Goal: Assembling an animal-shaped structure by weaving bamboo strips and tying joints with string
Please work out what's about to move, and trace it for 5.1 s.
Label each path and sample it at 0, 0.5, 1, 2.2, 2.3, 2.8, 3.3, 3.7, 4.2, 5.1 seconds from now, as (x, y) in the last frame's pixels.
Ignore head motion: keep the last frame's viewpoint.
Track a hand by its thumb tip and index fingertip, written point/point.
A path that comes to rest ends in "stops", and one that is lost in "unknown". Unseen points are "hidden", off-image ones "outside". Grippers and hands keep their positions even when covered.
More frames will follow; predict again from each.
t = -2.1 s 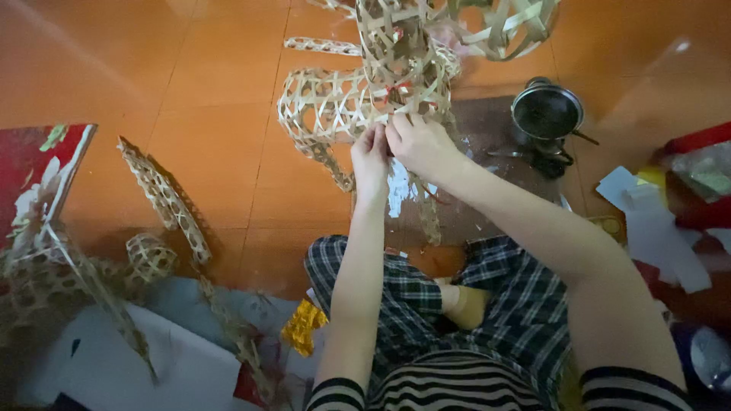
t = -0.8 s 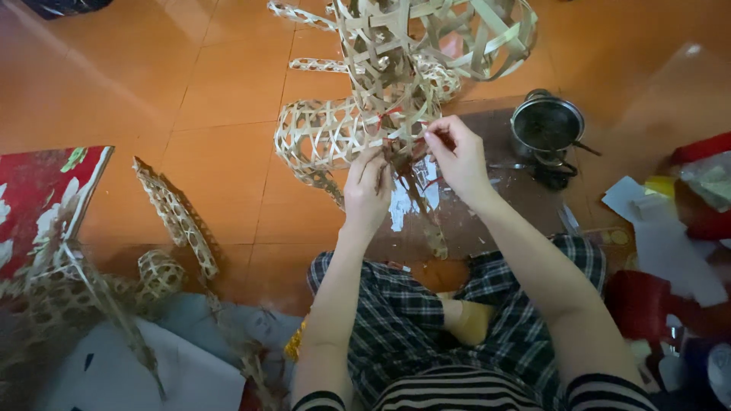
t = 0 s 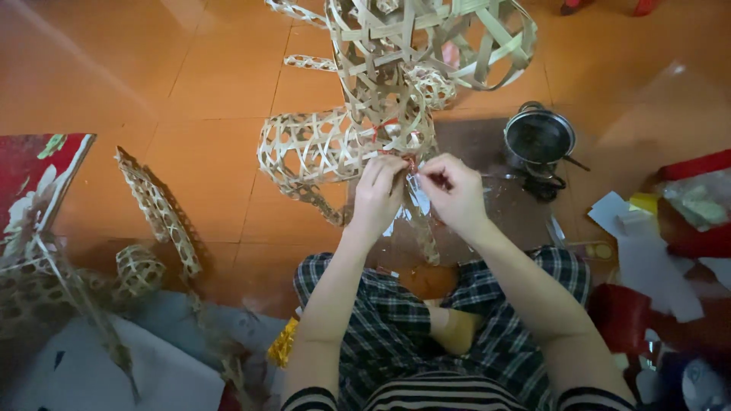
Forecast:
woven bamboo animal frame: (371, 108) (370, 110) (374, 120) (381, 129) (380, 128) (367, 119) (367, 121) (363, 121) (362, 126) (366, 131)
red plastic string: (410, 168) (408, 184) (402, 185) (410, 188) (409, 187) (397, 188) (403, 180) (398, 177) (394, 169) (404, 169)
left hand: (402, 166)/(407, 165) (396, 182)/(403, 178) (398, 181)/(405, 185) (401, 196)/(410, 197) (403, 194)/(408, 198) (403, 182)/(410, 184) (393, 180)/(406, 178) (391, 172)/(399, 171) (383, 175)/(386, 167) (390, 189)/(388, 193)
right hand: (418, 177)/(420, 179) (416, 166)/(413, 164) (412, 175)/(399, 171) (436, 173)/(429, 177) (444, 173)/(428, 178) (416, 176)/(414, 179) (409, 188)/(405, 185) (408, 180)/(398, 179) (396, 182)/(402, 186) (421, 155)/(426, 160)

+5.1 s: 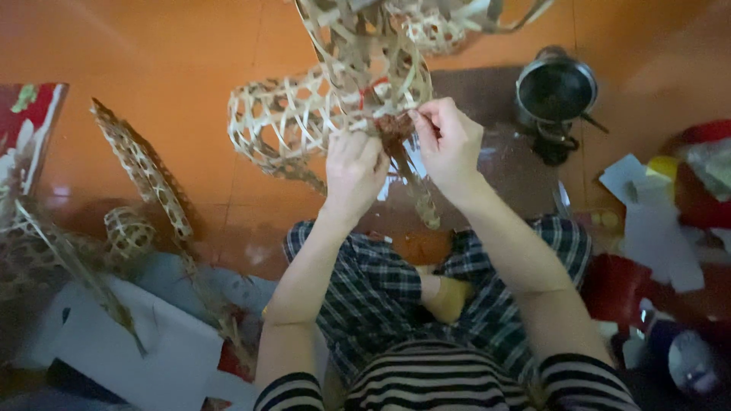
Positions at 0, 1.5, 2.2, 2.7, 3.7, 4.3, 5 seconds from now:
woven bamboo animal frame: (354, 82) (345, 84) (349, 72) (350, 80) (400, 77) (417, 77) (411, 65)
red-handled scissors: hidden hidden (424, 167) (584, 316) (584, 329) stops
red plastic string: (394, 126) (376, 159) (380, 162) hidden hidden hidden hidden
left hand: (379, 148)/(377, 153) (377, 163)/(378, 165) (383, 174)/(382, 174) (391, 280)/(391, 276) (375, 208)/(366, 180) (378, 213)/(362, 195) (379, 216)/(357, 200)
right hand: (413, 109)/(419, 115) (569, 242)/(572, 220) (424, 182)/(422, 187) (592, 269)/(605, 269) (442, 202)/(468, 170) (440, 209)/(451, 194) (438, 212)/(454, 185)

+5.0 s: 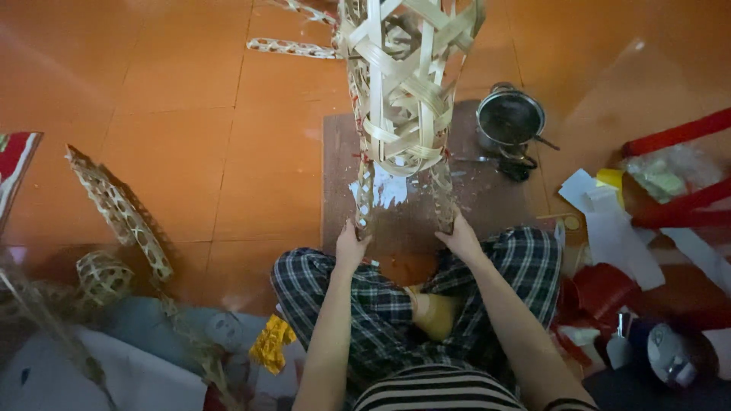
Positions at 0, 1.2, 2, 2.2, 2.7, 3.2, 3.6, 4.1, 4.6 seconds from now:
woven bamboo animal frame: (400, 91) (398, 95) (352, 101) (332, 87) (376, 143) (370, 144) (369, 142) (372, 138) (367, 144)
red-handled scissors: (570, 345) (570, 345) (570, 345) (570, 345) (570, 345) (570, 345) (570, 345) (593, 315) (580, 286)
left hand: (373, 237)/(351, 221) (372, 226)/(357, 212) (381, 241)/(367, 220) (360, 244)/(340, 222) (326, 237)/(320, 219) (350, 230)/(353, 224) (359, 216)/(365, 210) (355, 252)/(366, 250) (367, 253)/(372, 250)
right hand: (432, 232)/(446, 205) (436, 232)/(443, 212) (378, 229)/(372, 233) (415, 216)/(423, 197) (385, 224)/(384, 210) (503, 268)/(496, 261) (616, 305)/(615, 309) (586, 273)/(582, 264) (571, 285)/(580, 291)

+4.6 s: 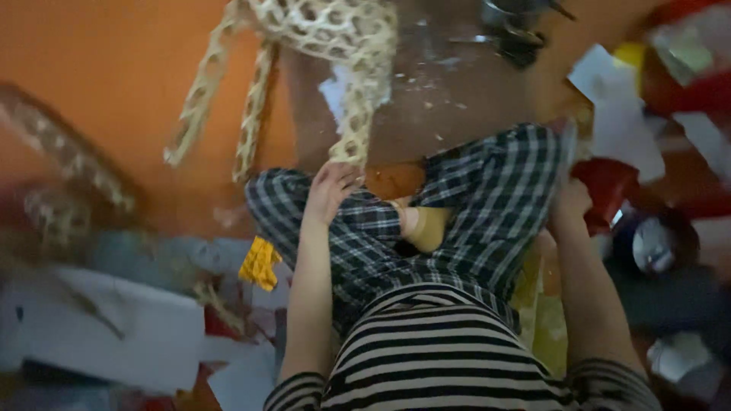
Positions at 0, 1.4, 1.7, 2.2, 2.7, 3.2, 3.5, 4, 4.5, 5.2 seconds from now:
woven bamboo animal frame: (320, 29) (305, 43) (298, 49) (286, 47) (289, 43) (264, 53) (264, 53) (266, 50) (277, 40) (231, 114)
red-handled scissors: (563, 188) (411, 193) (416, 185) (402, 185) (411, 178) (397, 177) (425, 159) (438, 199) (400, 186) (388, 161)
left hand: (336, 168)/(341, 164) (344, 151)/(361, 152) (347, 152)/(360, 153) (342, 154)/(352, 156) (349, 157)/(364, 156) (445, 189)/(415, 174) (436, 203)/(419, 160) (333, 159)/(341, 172) (340, 167)/(348, 170) (347, 172)/(359, 174)
right hand: (555, 187)/(563, 193) (419, 215)/(414, 200) (426, 210)/(416, 189) (421, 201)/(404, 200) (416, 201)/(416, 192) (385, 193)/(391, 189) (424, 183)/(423, 170) (442, 231)/(427, 206) (396, 204)/(391, 198) (381, 195)/(394, 185)

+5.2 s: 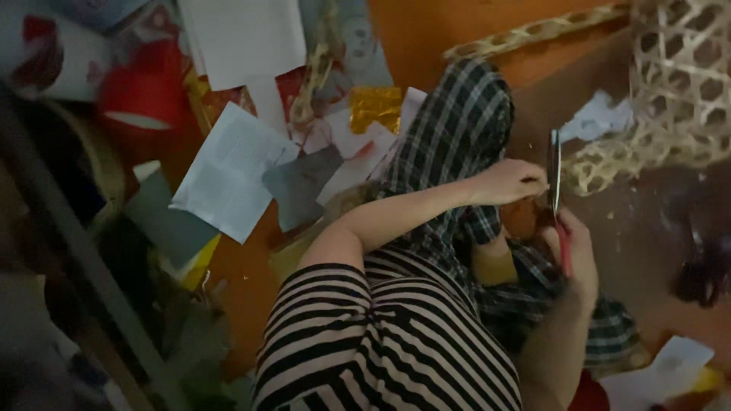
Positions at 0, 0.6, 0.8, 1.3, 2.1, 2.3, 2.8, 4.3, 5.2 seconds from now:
woven bamboo animal frame: (680, 80) (680, 80) (680, 80) outside outside outside outside outside outside
red-handled scissors: (556, 215) (623, 259) (616, 259) (626, 252) stops
left hand: (543, 186)/(542, 197) (398, 80)/(389, 96) (429, 33)/(446, 65) (596, 177)/(585, 187) (561, 197)/(582, 193) (586, 190)/(586, 175) (619, 175)/(634, 146) (633, 169)/(640, 140) outside
right hand: (530, 228)/(542, 235) (611, 266)/(624, 273) (617, 261)/(631, 262) (673, 117)/(672, 165) (670, 120)/(662, 162) (681, 131)/(672, 174) (570, 193)/(567, 188) (551, 193)/(544, 196) (559, 199)/(597, 185)

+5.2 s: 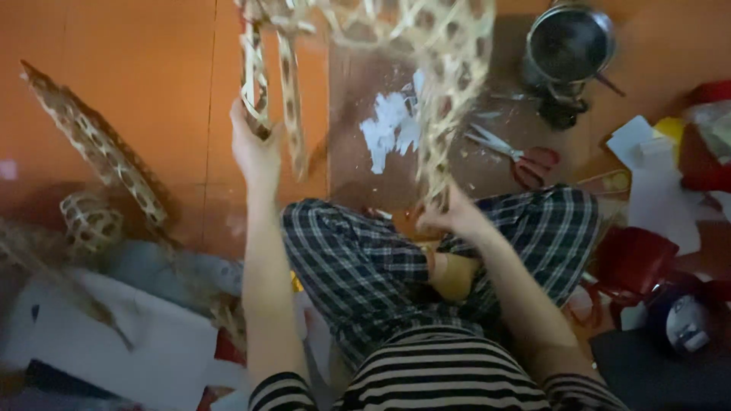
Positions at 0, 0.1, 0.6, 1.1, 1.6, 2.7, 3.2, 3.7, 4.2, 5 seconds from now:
woven bamboo animal frame: (371, 23) (377, 24) (369, 59) (348, 66) (341, 51) (326, 69) (330, 48) (349, 48) (359, 48) (367, 99)
left hand: (282, 125)/(242, 99) (280, 126)/(240, 103) (297, 145)/(264, 127) (288, 149)/(266, 130) (296, 145)/(267, 125) (301, 158)/(264, 143) (289, 140)/(249, 129) (300, 168)/(276, 151) (298, 158)/(270, 142) (291, 169)/(277, 152)
right hand: (417, 224)/(427, 183) (420, 187)/(438, 154) (424, 153)/(443, 129) (425, 157)/(431, 141) (433, 151)/(437, 139) (422, 81)/(424, 58) (434, 115)/(441, 87) (415, 149)/(429, 122) (421, 141)/(438, 114) (385, 136)/(382, 143)

